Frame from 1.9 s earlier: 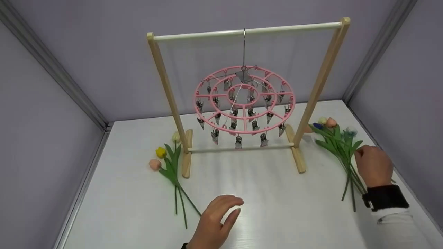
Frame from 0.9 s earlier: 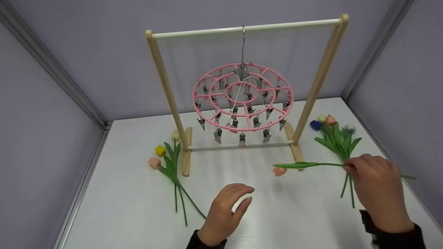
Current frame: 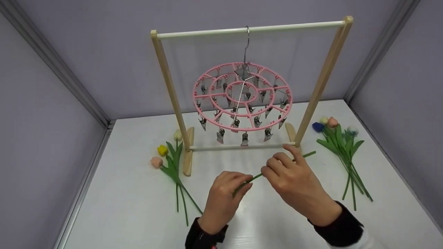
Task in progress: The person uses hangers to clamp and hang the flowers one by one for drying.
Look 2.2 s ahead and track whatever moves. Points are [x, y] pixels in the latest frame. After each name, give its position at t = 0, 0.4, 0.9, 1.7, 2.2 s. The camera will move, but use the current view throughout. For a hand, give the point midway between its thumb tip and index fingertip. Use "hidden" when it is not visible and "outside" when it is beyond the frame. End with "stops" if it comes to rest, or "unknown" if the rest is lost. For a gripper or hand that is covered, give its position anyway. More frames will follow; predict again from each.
peach tulip: [262, 175] [243, 169] [206, 161] [194, 148] [194, 142]
left hand: [253, 180] [241, 173] [211, 164] [197, 144] [197, 140]
right hand: [270, 166] [248, 168] [232, 166] [213, 132] [205, 124]

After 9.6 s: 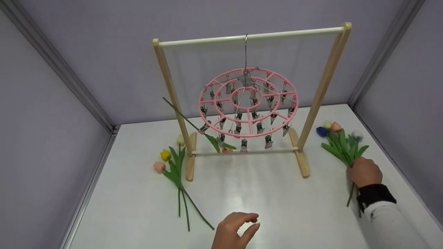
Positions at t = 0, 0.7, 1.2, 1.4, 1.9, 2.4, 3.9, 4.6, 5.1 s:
cream white tulip: [348, 160] [363, 150] [362, 169] [364, 179] [345, 192] [310, 191] [251, 189] [211, 171] [203, 164]
left hand: [259, 218] [258, 215] [260, 215] [259, 214] [268, 207] [288, 190] [257, 189] [222, 174] [210, 164]
right hand: [349, 170] [372, 156] [372, 173] [376, 185] [354, 195] [321, 185] [257, 203] [238, 182] [223, 146]

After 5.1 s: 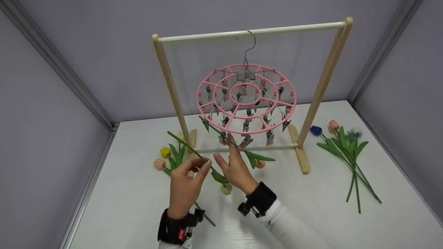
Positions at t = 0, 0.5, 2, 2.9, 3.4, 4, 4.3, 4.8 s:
cream white tulip: [204, 160] [204, 148] [220, 140] [220, 139] [220, 140] [213, 140] [212, 141] [215, 135]
left hand: [211, 160] [212, 149] [226, 139] [224, 139] [220, 139] [215, 138] [213, 138] [210, 147]
right hand: [224, 142] [221, 137] [237, 134] [237, 138] [239, 156] [251, 172] [260, 171] [278, 172]

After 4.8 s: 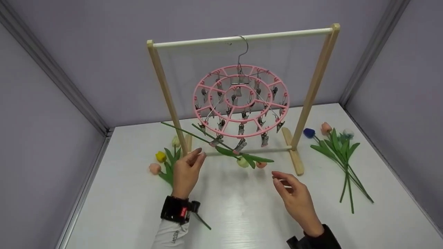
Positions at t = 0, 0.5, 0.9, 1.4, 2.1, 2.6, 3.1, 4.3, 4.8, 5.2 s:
dark blue tulip: [341, 164] [341, 164] [341, 164] [341, 164] [341, 162] [345, 156] [354, 161] [291, 199] [267, 199] [251, 194]
left hand: [205, 150] [213, 185] [234, 203] [255, 214] [279, 210] [281, 203] [271, 204] [270, 200] [265, 199] [256, 194]
right hand: [272, 174] [295, 175] [328, 168] [344, 163] [341, 167] [345, 159] [355, 163] [293, 197] [273, 198] [262, 198]

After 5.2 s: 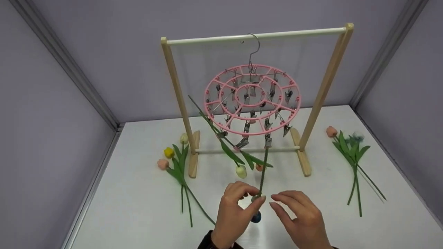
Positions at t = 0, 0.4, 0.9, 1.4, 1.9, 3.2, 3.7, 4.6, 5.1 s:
dark blue tulip: [260, 192] [258, 195] [254, 195] [249, 179] [250, 164] [249, 150] [250, 147] [250, 147] [245, 148]
left hand: [263, 193] [264, 195] [254, 187] [249, 173] [249, 157] [246, 143] [248, 139] [249, 140] [242, 140]
right hand: [270, 198] [262, 200] [264, 198] [275, 140] [264, 137] [265, 135] [266, 135] [264, 136] [268, 137]

